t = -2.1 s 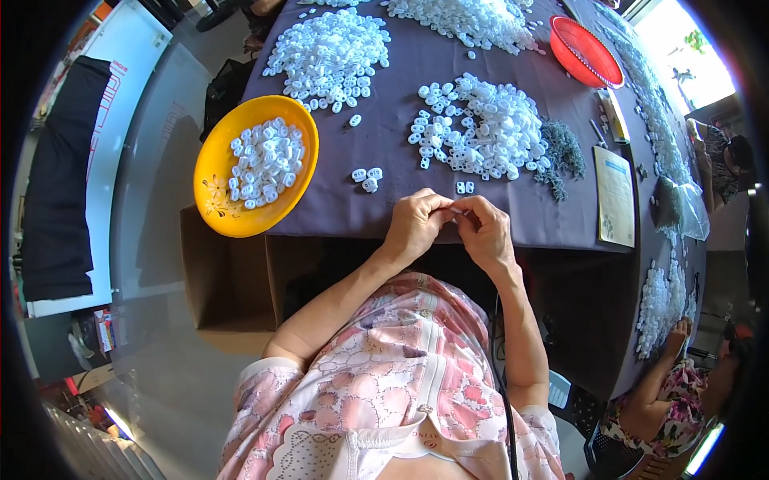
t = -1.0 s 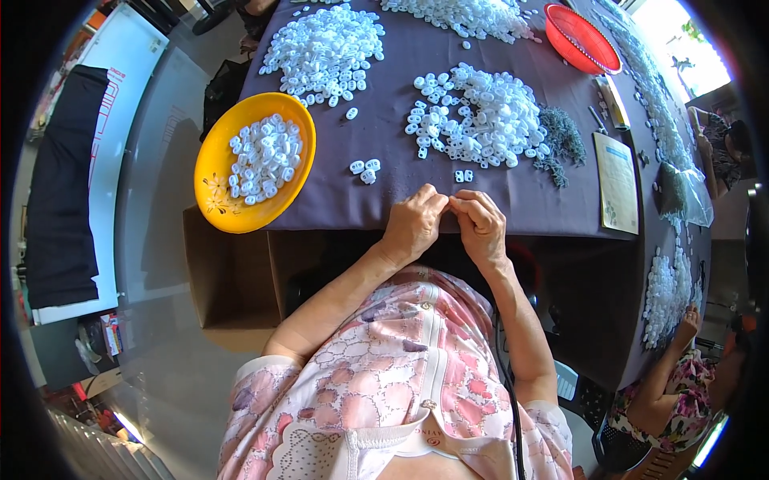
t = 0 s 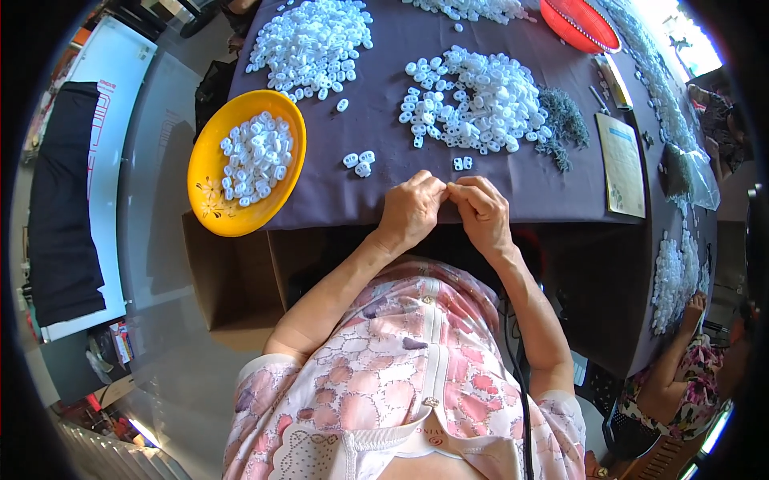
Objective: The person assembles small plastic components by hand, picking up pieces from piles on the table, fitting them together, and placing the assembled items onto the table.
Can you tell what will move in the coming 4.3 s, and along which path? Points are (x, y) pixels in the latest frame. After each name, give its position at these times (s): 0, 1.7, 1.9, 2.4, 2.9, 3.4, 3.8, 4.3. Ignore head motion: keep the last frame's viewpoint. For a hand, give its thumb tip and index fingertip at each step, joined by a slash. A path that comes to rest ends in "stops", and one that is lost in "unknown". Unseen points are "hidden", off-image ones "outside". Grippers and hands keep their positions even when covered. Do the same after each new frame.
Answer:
left hand: (441, 193)/(439, 194) (438, 182)/(440, 191) (438, 182)/(438, 191) (439, 183)/(442, 193) (439, 187)/(438, 194) (439, 184)/(436, 194) (427, 175)/(428, 187) (432, 183)/(434, 191)
right hand: (457, 199)/(452, 188) (452, 204)/(463, 181) (449, 204)/(460, 194) (439, 203)/(450, 181) (440, 202)/(448, 188) (441, 199)/(452, 178) (452, 197)/(456, 173) (446, 199)/(445, 181)

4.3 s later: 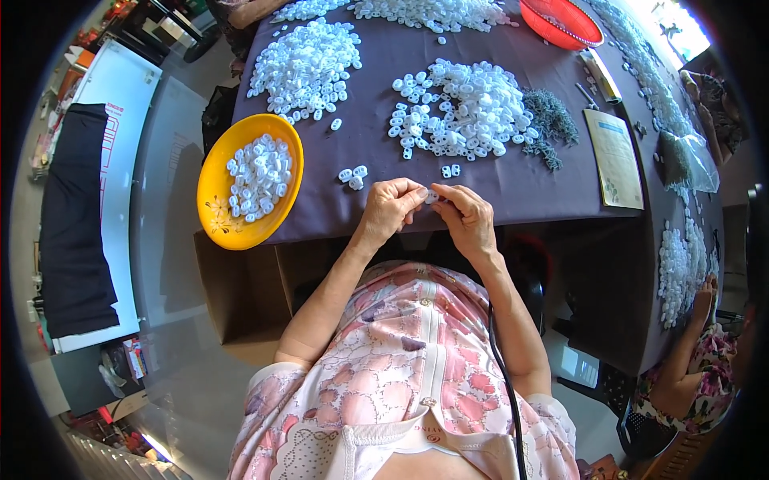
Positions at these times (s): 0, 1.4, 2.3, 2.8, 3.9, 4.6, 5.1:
white plastic buckle piece: (430, 197) (437, 198) (440, 196) (437, 197) (438, 195) (434, 195) (354, 177)
left hand: (423, 190)/(426, 198) (433, 201)/(436, 192) (433, 199)/(438, 191) (431, 201)/(438, 187) (431, 198)/(439, 184) (431, 195)/(435, 191) (354, 176)/(355, 169)
right hand: (438, 205)/(436, 187) (441, 206)/(436, 190) (443, 206)/(439, 188) (442, 206)/(438, 187) (446, 202)/(439, 183) (443, 199)/(437, 190) (532, 176)/(530, 171)

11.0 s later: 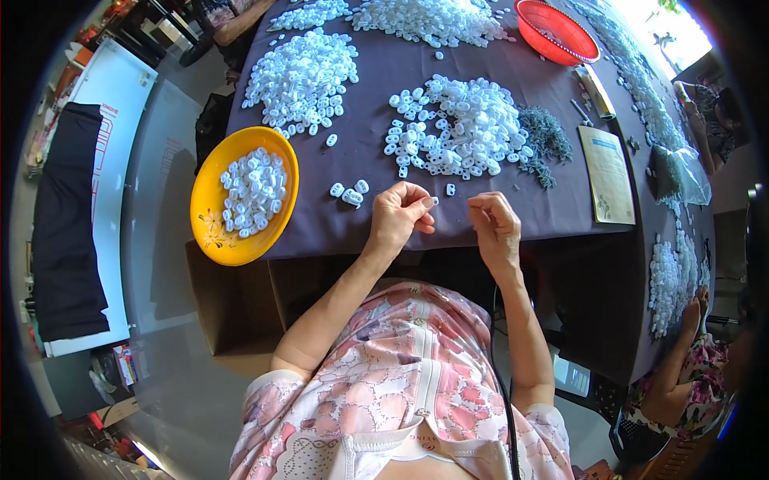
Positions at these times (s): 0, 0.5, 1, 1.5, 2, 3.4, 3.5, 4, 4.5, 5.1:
white slotted plastic base: (433, 202) (439, 217) (434, 215) (433, 216) (434, 216) (427, 213) stops
left hand: (435, 202)/(431, 203) (434, 213)/(438, 213) (429, 210)/(433, 211) (430, 209)/(434, 213) (433, 214)/(436, 218) (429, 210)/(434, 211) stops
right hand: (473, 208)/(472, 205) (443, 211)/(442, 207) (442, 215)/(441, 206) (441, 216)/(441, 208) (441, 220)/(441, 215) (451, 206)/(449, 202) (481, 179)/(480, 174) (480, 172)/(481, 169) (445, 203)/(443, 194) (440, 208)/(438, 197)

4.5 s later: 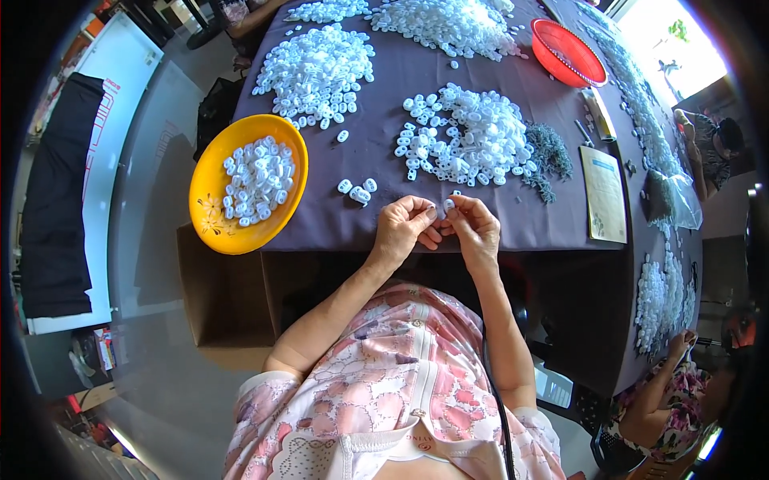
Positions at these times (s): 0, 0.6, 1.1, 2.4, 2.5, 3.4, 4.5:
white oval plastic cap: (449, 206) (441, 207) (439, 208) hidden hidden hidden (434, 220)
right hand: (450, 209)/(448, 200) (445, 213)/(443, 202) (443, 214)/(441, 204) (446, 225)/(442, 218) (446, 225)/(442, 218) (445, 227)/(440, 220) (436, 230)/(437, 212)

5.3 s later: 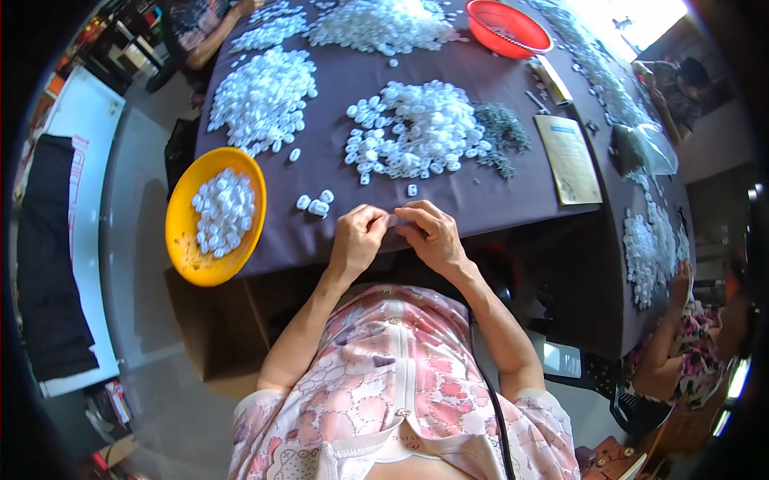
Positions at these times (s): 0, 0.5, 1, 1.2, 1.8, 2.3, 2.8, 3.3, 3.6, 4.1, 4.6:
white slotted plastic base: (392, 220) (347, 210) (303, 202) stops
white oval plastic cap: (393, 220) (348, 209) (302, 199) stops
left hand: (386, 216)/(384, 219) (321, 202)/(317, 208) (387, 176)/(386, 172) (392, 171)/(390, 165) (400, 202)/(394, 202) (397, 206)/(400, 203) (397, 205)/(400, 205) stops
right hand: (403, 228)/(401, 212) (478, 179)/(481, 178) (466, 180)/(466, 180) (464, 181)/(465, 181) (416, 210)/(415, 206) (412, 205)/(410, 206) (408, 211)/(407, 204) stops

